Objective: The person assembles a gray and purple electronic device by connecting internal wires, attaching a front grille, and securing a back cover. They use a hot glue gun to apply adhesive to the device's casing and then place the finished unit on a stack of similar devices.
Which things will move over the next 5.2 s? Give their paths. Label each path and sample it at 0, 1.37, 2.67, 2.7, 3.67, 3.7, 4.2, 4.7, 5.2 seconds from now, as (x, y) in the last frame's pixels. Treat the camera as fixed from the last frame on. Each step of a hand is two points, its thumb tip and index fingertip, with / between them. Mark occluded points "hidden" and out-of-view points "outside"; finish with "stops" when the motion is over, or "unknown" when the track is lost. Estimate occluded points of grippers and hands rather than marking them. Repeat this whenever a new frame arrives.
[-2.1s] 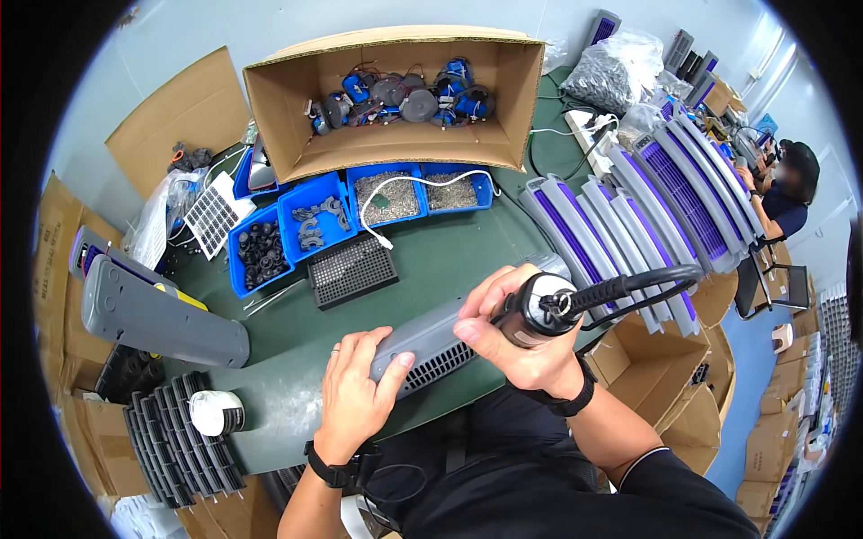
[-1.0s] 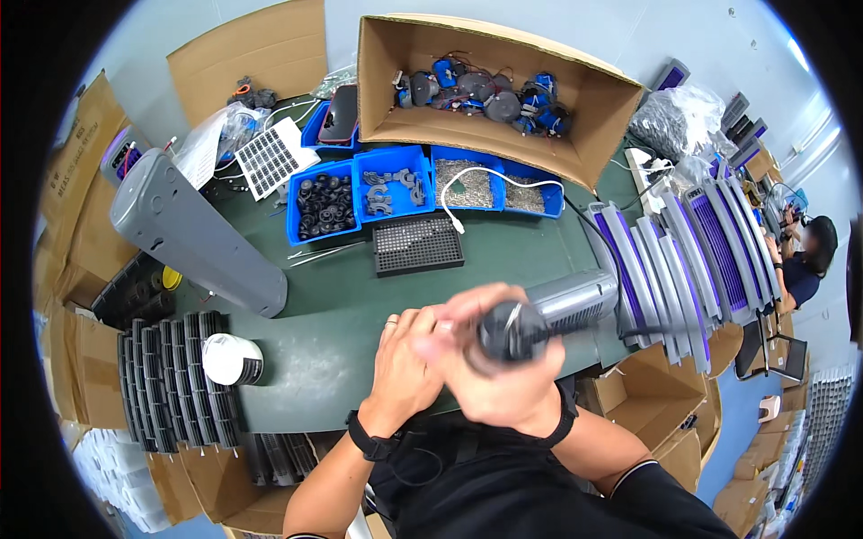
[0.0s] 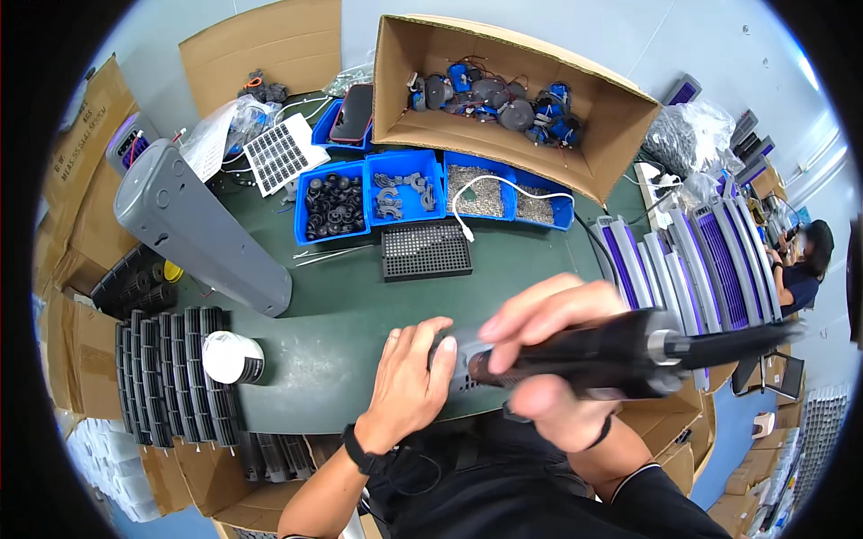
black electric screwdriver: (580, 357) (480, 340) (491, 359) (487, 335) (586, 283) (589, 281) (565, 311) (566, 273) (563, 285)
assembled gray tower fan: (475, 357) (442, 376) (438, 386) (438, 391) (449, 374) (449, 373) (445, 375) stops
left hand: (452, 352)/(445, 323) (463, 413)/(415, 331) (444, 424)/(418, 357) (444, 424)/(417, 358) (417, 426)/(390, 358) (411, 425)/(385, 358) stops
right hand: (480, 416)/(520, 329) (398, 371)/(428, 323) (404, 362)/(445, 310) (404, 350)/(447, 299) (557, 310)/(573, 261) (572, 293)/(584, 252) (487, 337)/(532, 289) (499, 286)/(537, 253) (491, 303)/(535, 265)

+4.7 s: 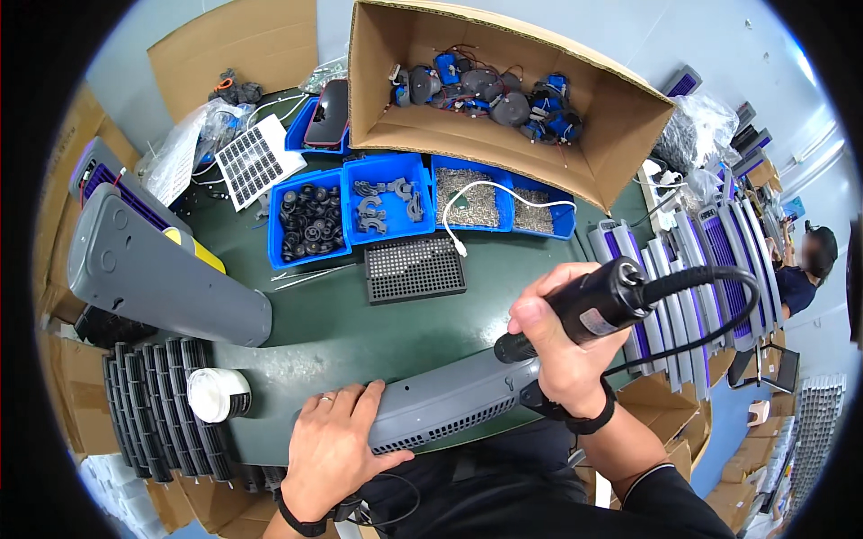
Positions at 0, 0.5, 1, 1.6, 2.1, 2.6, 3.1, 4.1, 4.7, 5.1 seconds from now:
black electric screwdriver: (577, 310) (574, 324) (586, 324) (595, 282) (596, 308) stops
assembled gray tower fan: (438, 402) (436, 403) (437, 403) (440, 418) (447, 428) (452, 407) (451, 406) (723, 486) (586, 433) hidden
left hand: (407, 458)/(376, 388) (407, 458)/(375, 389) (406, 458)/(377, 389) (358, 471)/(348, 398) (362, 467)/(296, 382) (295, 378)/(340, 385) (301, 382)/(345, 392) (529, 459)/(538, 431) (477, 430)/(475, 405) (466, 441)/(454, 415)
right hand: (500, 322)/(544, 284) (490, 343)/(541, 299) (511, 356)/(552, 304) (589, 295)/(611, 258) (538, 431)/(535, 346) (540, 421)/(542, 361) (549, 420)/(546, 358) (729, 532)/(767, 476) (584, 439)/(603, 428) (557, 453)/(558, 455)

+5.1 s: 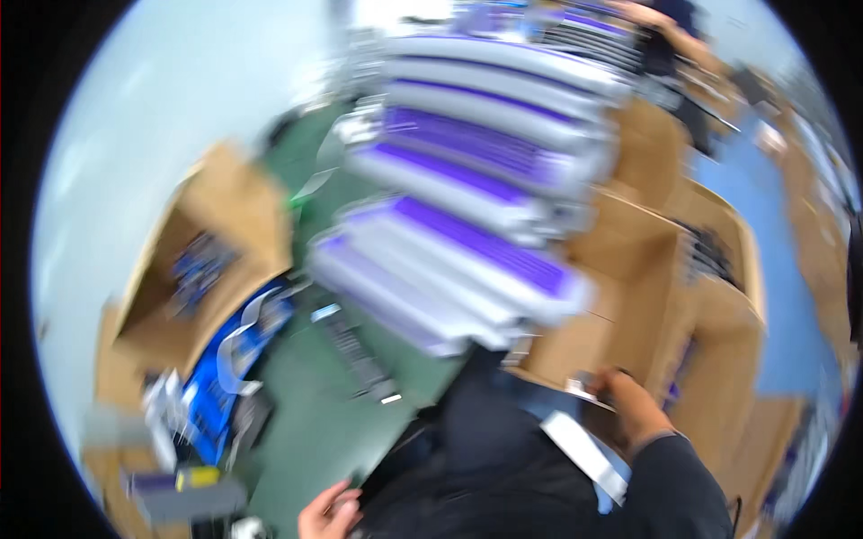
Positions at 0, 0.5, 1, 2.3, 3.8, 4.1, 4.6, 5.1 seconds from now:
gray fan housing with rotor: (189, 499) (189, 499) hidden (280, 461) stops
gray panel with purple grille: (485, 252) (485, 252) (497, 239) (366, 489) (317, 449) (315, 466) stops
left hand: (350, 504)/(346, 485) (159, 518)/(146, 535) unknown
right hand: (591, 391)/(595, 391) (600, 350)/(608, 339) (572, 314)/(553, 277) (405, 504)/(389, 452) (303, 537)/(251, 462) outside/(248, 474) outside/(251, 478) outside/(250, 475)

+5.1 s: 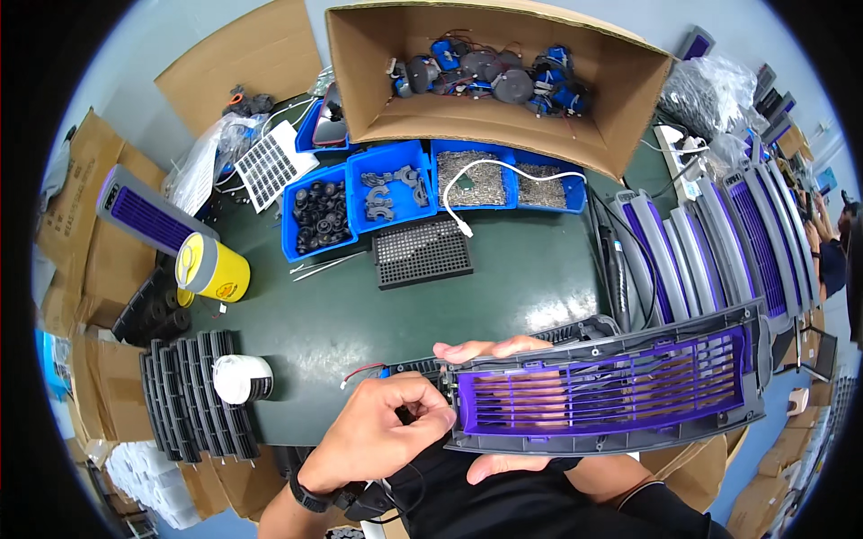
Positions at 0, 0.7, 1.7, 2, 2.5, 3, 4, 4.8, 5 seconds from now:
gray panel with purple grille: (607, 388) (608, 359) (606, 373) (607, 372) (611, 368) (607, 370) (563, 394) (559, 412) (563, 419)
left hand: (448, 418)/(441, 421) (416, 406)/(396, 386) (436, 410)/(413, 370) (448, 411)/(421, 374) (412, 419)/(398, 363) (400, 436)/(403, 430) (417, 398)/(419, 399) (409, 408)/(417, 401) (410, 404)/(418, 399)
right hand: (478, 483)/(494, 349) (450, 476)/(439, 370) (490, 480)/(509, 327) (493, 479)/(517, 326) (481, 468)/(519, 322) (477, 466)/(508, 330) (444, 479)/(451, 354) (437, 488)/(439, 368) (437, 496)/(440, 370)

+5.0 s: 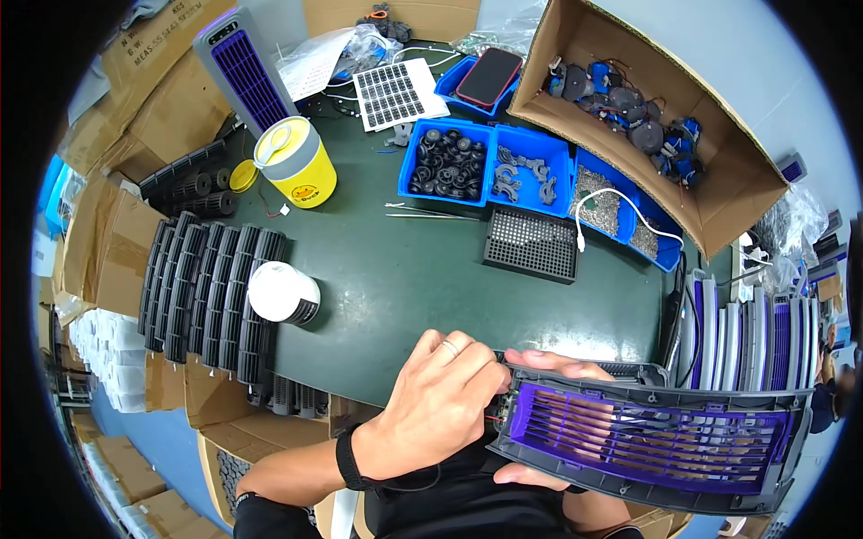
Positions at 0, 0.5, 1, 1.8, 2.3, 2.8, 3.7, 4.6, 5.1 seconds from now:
gray fan housing with rotor: (614, 371) (614, 371) (614, 371) (614, 371) (614, 371) (614, 371) (614, 371) (564, 313) (528, 317)
gray panel with purple grille: (654, 437) (645, 413) (647, 429) (656, 408) (641, 446) (642, 449) (647, 446) (604, 284) (548, 372)
left hand: (479, 387)/(498, 385) (490, 375)/(493, 369) (491, 375)/(486, 371) (447, 369)/(473, 345) (495, 376)/(500, 372) (479, 390)/(504, 380) (486, 399)/(505, 386) (518, 347)/(526, 297) (521, 394)/(531, 361)
right hand: (490, 488)/(564, 366) (511, 487)/(575, 353) (499, 483)/(571, 364) (509, 459)/(582, 340) (478, 446)/(570, 344) (479, 458)/(574, 349) (492, 473)/(577, 357) (524, 350)/(528, 338) (640, 428)/(644, 391)

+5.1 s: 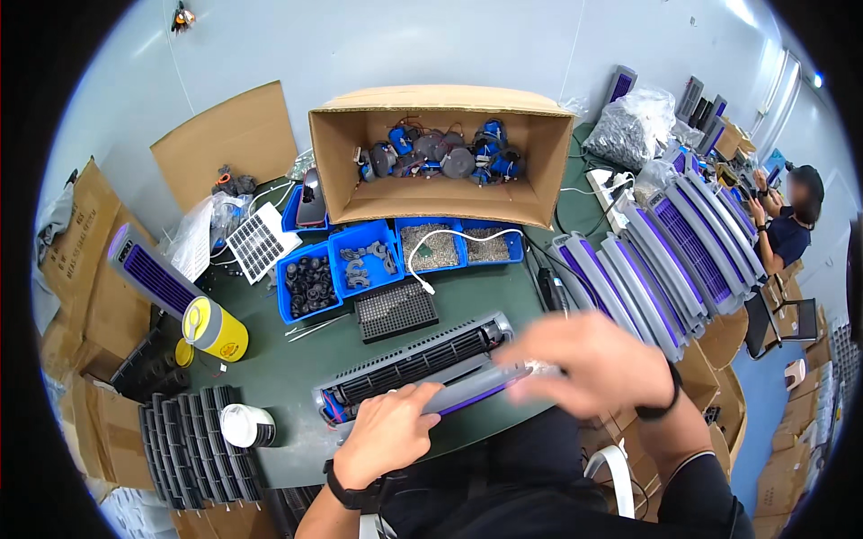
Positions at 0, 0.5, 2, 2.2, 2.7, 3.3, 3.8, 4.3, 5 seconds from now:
gray panel with purple grille: (452, 393) (444, 383) (441, 387) (447, 384) (443, 386) (443, 389) (447, 408) stops
white USB cable: (445, 230) (449, 229) (509, 285) (515, 285) (442, 243) stops
left hand: (439, 419)/(435, 392) (447, 401)/(435, 375) (452, 398)/(435, 374) (453, 399)/(438, 374) (448, 402)/(433, 376) (450, 405)/(436, 380) (463, 416)/(446, 392) (466, 420)/(450, 398) (469, 413)/(451, 385)
right hand: (514, 396)/(504, 367) (437, 288)/(438, 287) (525, 353)/(520, 343) (528, 350)/(525, 346) (496, 270)/(504, 250) (507, 355)/(514, 344) (524, 375)/(529, 365) (526, 383)/(517, 373) (530, 372)/(522, 364)

